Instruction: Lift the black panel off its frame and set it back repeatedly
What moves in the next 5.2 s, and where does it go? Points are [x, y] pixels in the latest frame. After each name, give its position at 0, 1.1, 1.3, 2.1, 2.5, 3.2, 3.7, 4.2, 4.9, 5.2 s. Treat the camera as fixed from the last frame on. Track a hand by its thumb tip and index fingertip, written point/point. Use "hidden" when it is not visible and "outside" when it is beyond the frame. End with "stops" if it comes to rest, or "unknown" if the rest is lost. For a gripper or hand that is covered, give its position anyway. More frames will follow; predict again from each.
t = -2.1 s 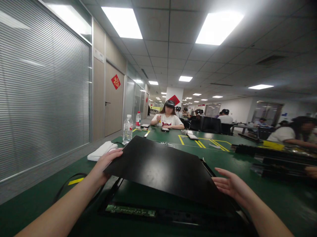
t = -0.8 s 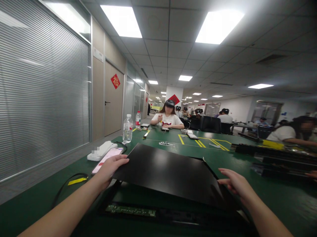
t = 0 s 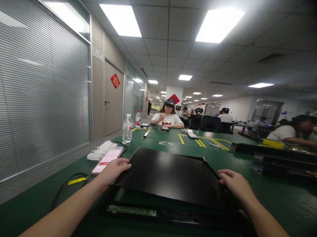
black flat panel: [169, 175] [170, 177] [170, 177] [171, 177] [170, 173] [170, 163] [170, 173] [170, 173] [170, 174] [171, 176]
left hand: [135, 164]/[133, 163] [134, 166]/[134, 162] [134, 167]/[134, 162] [135, 164]/[135, 161] [134, 159]/[136, 158] [134, 155]/[135, 156] [134, 160]/[137, 159] [135, 161]/[135, 161] [134, 163]/[135, 159] [132, 168]/[133, 165]

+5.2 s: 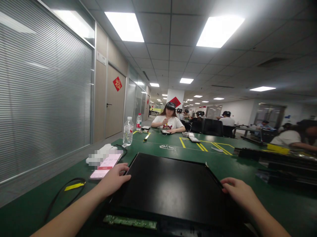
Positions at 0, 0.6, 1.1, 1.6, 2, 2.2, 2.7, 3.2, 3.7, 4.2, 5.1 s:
left hand: [131, 175]/[132, 172] [128, 180]/[130, 177] [127, 180]/[129, 177] [126, 180]/[129, 177] [130, 178]/[133, 169] [132, 182]/[134, 172] [128, 212]/[142, 183] [127, 217]/[143, 186] [122, 218]/[142, 187] [120, 215]/[141, 189] [129, 181]/[134, 174]

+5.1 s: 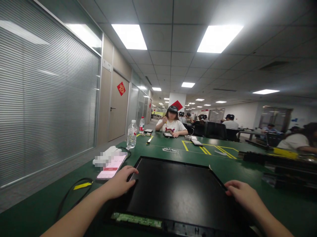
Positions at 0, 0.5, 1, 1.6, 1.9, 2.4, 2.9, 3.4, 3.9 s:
black flat panel: [175, 190] [174, 189] [175, 189] [175, 188] [175, 185] stops
left hand: [135, 180]/[139, 174] [133, 179]/[139, 170] [131, 180]/[139, 172] [129, 180]/[140, 170] [135, 174]/[138, 164] [137, 168]/[135, 163] [140, 169]/[136, 162] [139, 171]/[141, 168] [143, 169]/[142, 163]

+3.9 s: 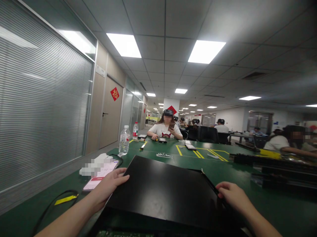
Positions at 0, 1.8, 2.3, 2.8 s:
black flat panel: [165, 189] [182, 177] [227, 169] hidden
left hand: [132, 174]/[133, 168] [128, 167]/[129, 163] [128, 184]/[131, 178] [129, 188]/[132, 183]

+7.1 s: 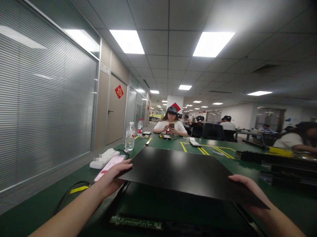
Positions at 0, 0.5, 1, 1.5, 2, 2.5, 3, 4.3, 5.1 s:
black flat panel: [179, 171] [173, 174] [173, 178] [172, 181] [172, 182] [172, 182] [173, 183] stops
left hand: [133, 165]/[138, 158] [132, 163]/[135, 154] [133, 168]/[138, 159] [134, 172]/[138, 164] [133, 173]/[137, 167] [135, 176]/[138, 168] [135, 177]/[138, 171] [137, 178]/[140, 170] [135, 176]/[137, 177]

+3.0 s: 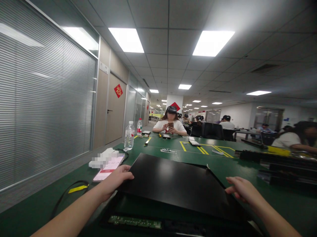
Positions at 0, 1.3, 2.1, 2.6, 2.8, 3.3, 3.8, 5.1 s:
black flat panel: [172, 182] [173, 182] [172, 184] [173, 187] stops
left hand: [134, 177]/[137, 170] [137, 177]/[139, 169] [134, 175]/[136, 177] [131, 182]/[132, 183] [130, 182]/[131, 182] [129, 181]/[129, 182] [131, 178]/[129, 181] [134, 185]/[136, 177]

